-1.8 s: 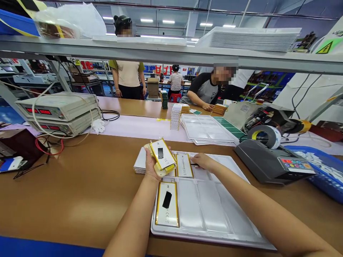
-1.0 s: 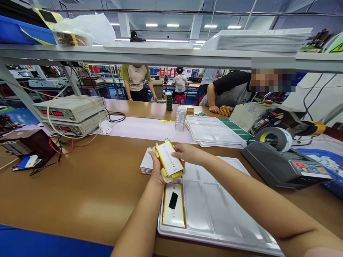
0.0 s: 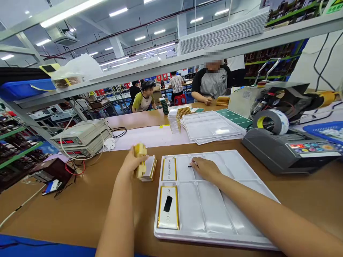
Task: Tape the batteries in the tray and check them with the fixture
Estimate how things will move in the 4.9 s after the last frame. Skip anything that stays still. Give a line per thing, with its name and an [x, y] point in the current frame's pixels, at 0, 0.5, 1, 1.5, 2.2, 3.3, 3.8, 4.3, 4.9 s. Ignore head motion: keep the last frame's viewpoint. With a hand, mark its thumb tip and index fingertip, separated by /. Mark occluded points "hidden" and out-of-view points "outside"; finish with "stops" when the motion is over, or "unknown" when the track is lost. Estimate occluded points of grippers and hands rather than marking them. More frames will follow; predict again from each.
yellow battery test fixture: [140, 160] [148, 162] [155, 157] [163, 162] [160, 164] [159, 174] [133, 170] [136, 170] [146, 172]
silver battery with black tape: [168, 207] [168, 207] [168, 207] [168, 207] [168, 207] [159, 164] [131, 163] [134, 163] hidden
silver battery with yellow edges: [169, 169] [169, 169] [169, 169] [169, 169] [169, 169] [169, 169] [169, 169] [159, 167] [143, 164]
small black pick tool: [190, 166] [190, 165] [190, 165] [189, 172] [179, 201] hidden [177, 167] [170, 161] [159, 152]
left hand: [145, 156]/[139, 149] [156, 161]/[146, 154] [158, 151]/[154, 147] [159, 156]/[164, 152] [156, 158]/[163, 155] [144, 158]/[158, 152] [116, 162]/[129, 153] [119, 162]/[133, 154] [128, 162]/[144, 152]
right hand: [192, 163]/[194, 165] [192, 161]/[193, 163] [192, 162]/[193, 164] [189, 170]/[191, 171] [175, 193]/[182, 200] [164, 159]/[169, 161] [178, 166]/[179, 166] unknown

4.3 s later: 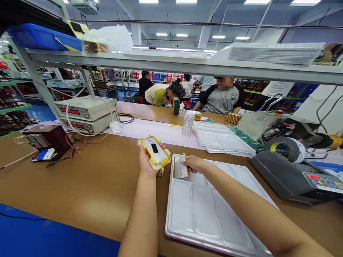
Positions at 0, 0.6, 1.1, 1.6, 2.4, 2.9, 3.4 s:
yellow battery test fixture: [156, 157] [169, 162] [159, 157] [164, 152] [146, 132] [134, 157] [136, 155]
silver battery with yellow edges: [178, 162] [167, 153] [160, 149] hidden hidden hidden hidden
small black pick tool: [188, 157] [184, 145] [206, 163] [207, 163] [208, 160] [207, 161] hidden
left hand: [140, 144]/[156, 140] [151, 146]/[170, 141] [159, 147]/[159, 139] [169, 154]/[161, 139] [151, 129]/[148, 127] [141, 153]/[130, 150] [141, 147]/[132, 149]

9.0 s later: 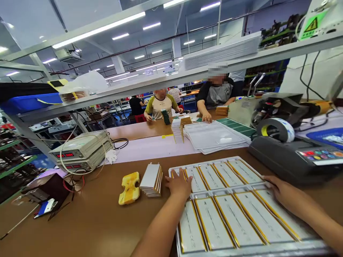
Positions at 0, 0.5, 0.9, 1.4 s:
left hand: [191, 177]/[181, 169] [216, 231]/[197, 203] outside/[201, 221] [219, 252]/[202, 215]
right hand: [270, 186]/[258, 177] [274, 184]/[264, 177] [274, 183]/[262, 175] [277, 182]/[269, 174]

